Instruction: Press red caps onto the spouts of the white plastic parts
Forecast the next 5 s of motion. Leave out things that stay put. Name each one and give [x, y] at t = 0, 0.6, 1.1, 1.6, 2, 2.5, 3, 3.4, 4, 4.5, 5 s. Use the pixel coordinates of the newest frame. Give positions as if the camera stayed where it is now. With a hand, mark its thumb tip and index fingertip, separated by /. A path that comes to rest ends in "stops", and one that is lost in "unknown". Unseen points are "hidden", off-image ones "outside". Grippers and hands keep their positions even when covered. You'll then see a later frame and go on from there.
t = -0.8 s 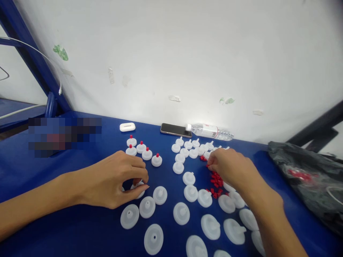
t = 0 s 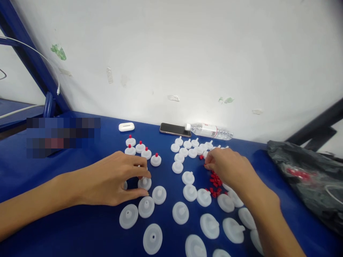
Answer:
white plastic spouted part: [144, 183] [148, 166] [149, 165] [149, 163] [148, 163] [145, 168] [155, 161] [163, 172] stops
white plastic spouted part: [124, 186] [124, 186] [124, 186] [124, 186] [124, 186] [124, 186] [124, 186] [124, 186] [150, 189] [147, 193] [152, 184]
small red cap: hidden hidden [166, 155] [160, 158] [160, 157] [160, 157] [161, 157] [163, 165] stops
small red cap: hidden hidden hidden hidden hidden hidden hidden hidden [201, 157] [193, 156] [178, 156]
left hand: [147, 190]/[149, 184] [148, 173]/[153, 159] [151, 172]/[156, 160] [156, 172]/[159, 158] [156, 167]/[164, 159] [148, 182]/[161, 173] [144, 161]/[147, 164] [145, 170]/[132, 182] [148, 188]/[163, 185] [142, 199]/[159, 190] [150, 188]/[164, 178]
right hand: [213, 165]/[209, 166] [207, 161]/[206, 165] [166, 158]/[165, 160] [160, 162]/[160, 160] [157, 167]/[151, 169] [149, 175]/[144, 178] [161, 162]/[158, 160] [167, 161]/[167, 161] [208, 158]/[205, 157] [204, 153]/[202, 155] [179, 151]/[178, 159]

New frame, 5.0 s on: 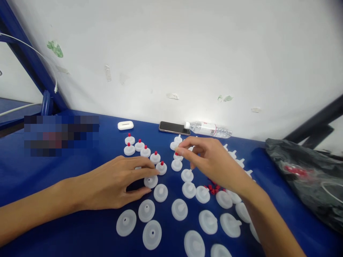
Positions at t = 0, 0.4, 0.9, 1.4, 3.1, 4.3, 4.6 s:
white plastic spouted part: [151, 181] [150, 168] [149, 167] [152, 163] [167, 151] [170, 153] [165, 155]
left hand: [148, 185]/[162, 176] [149, 175]/[158, 164] [150, 172]/[158, 163] [149, 169]/[157, 149] [139, 175]/[164, 160] [140, 173]/[162, 162] [146, 171]/[161, 150]
right hand: [178, 148]/[177, 157] [162, 161]/[159, 165] [160, 161]/[156, 163] [158, 164]/[152, 148] [165, 162]/[159, 149] [168, 166]/[169, 158] [164, 168]/[171, 161]

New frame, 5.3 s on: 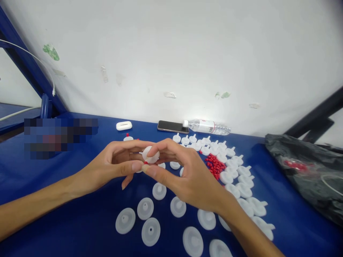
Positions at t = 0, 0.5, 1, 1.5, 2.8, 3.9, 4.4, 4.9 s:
white plastic spouted part: [151, 154] [151, 155] [144, 156] [145, 166] [148, 170] [145, 170] [145, 167] [145, 167]
small red cap: [146, 163] [148, 167] [143, 168] [142, 176] hidden hidden [154, 168] [152, 166]
left hand: [149, 164]/[161, 144] [150, 170]/[156, 148] [145, 171]/[147, 148] [147, 179]/[148, 170] [150, 178]/[158, 179] [147, 170]/[158, 169] [150, 174]/[158, 166] [148, 172]/[160, 161]
right hand: [146, 171]/[147, 161] [152, 161]/[145, 148] [149, 167]/[139, 148] [152, 170]/[141, 149] [174, 144]/[173, 150] [217, 177]/[206, 175] [219, 177]/[208, 174] [209, 158]/[197, 157]

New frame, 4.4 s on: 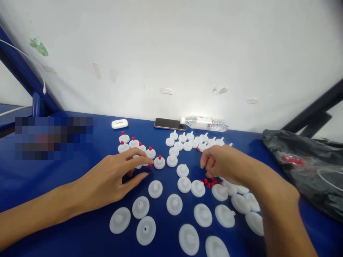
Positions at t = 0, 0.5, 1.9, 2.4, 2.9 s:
white plastic spouted part: [140, 166] [141, 165] [149, 173] [149, 173] hidden
white plastic spouted part: [155, 189] [155, 189] [135, 174] [134, 162] [164, 172]
small red cap: hidden [197, 149] hidden hidden [198, 184]
left hand: [145, 172]/[154, 164] [143, 170]/[156, 159] [143, 158]/[141, 170] [151, 170]/[144, 165] [175, 179]/[174, 173]
right hand: [216, 174]/[205, 171] [205, 155]/[193, 154] [195, 187]/[183, 188] [193, 189]/[183, 192] [206, 189]/[206, 200]

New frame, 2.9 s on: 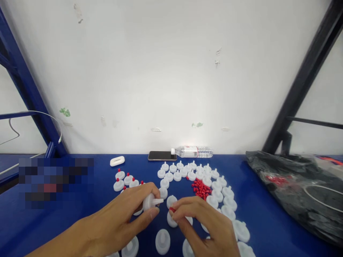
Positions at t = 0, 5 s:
white plastic spouted part: [151, 203] [125, 197]
left hand: [157, 207]/[159, 204] [138, 180]/[126, 215]

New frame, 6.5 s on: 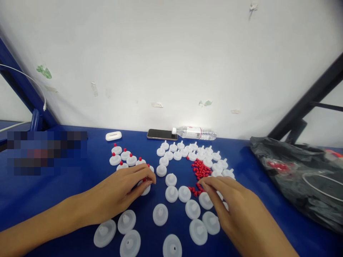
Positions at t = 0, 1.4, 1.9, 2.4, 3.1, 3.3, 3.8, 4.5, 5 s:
white plastic spouted part: [126, 221] [126, 221] [129, 211] [138, 203] [152, 191] [154, 190] [154, 196] [148, 201] [151, 178]
small red cap: hidden [197, 187] hidden hidden hidden hidden hidden hidden [150, 183]
left hand: [150, 180]/[155, 186] [147, 184]/[140, 199] [126, 225]/[139, 211] unknown
right hand: [212, 186]/[200, 187] [204, 187]/[201, 190] [205, 184]/[197, 179] [198, 194]/[190, 190] [168, 204]/[157, 203] [169, 200]/[154, 203] [160, 205]/[151, 208] [157, 209]/[145, 215] [169, 199]/[159, 192]

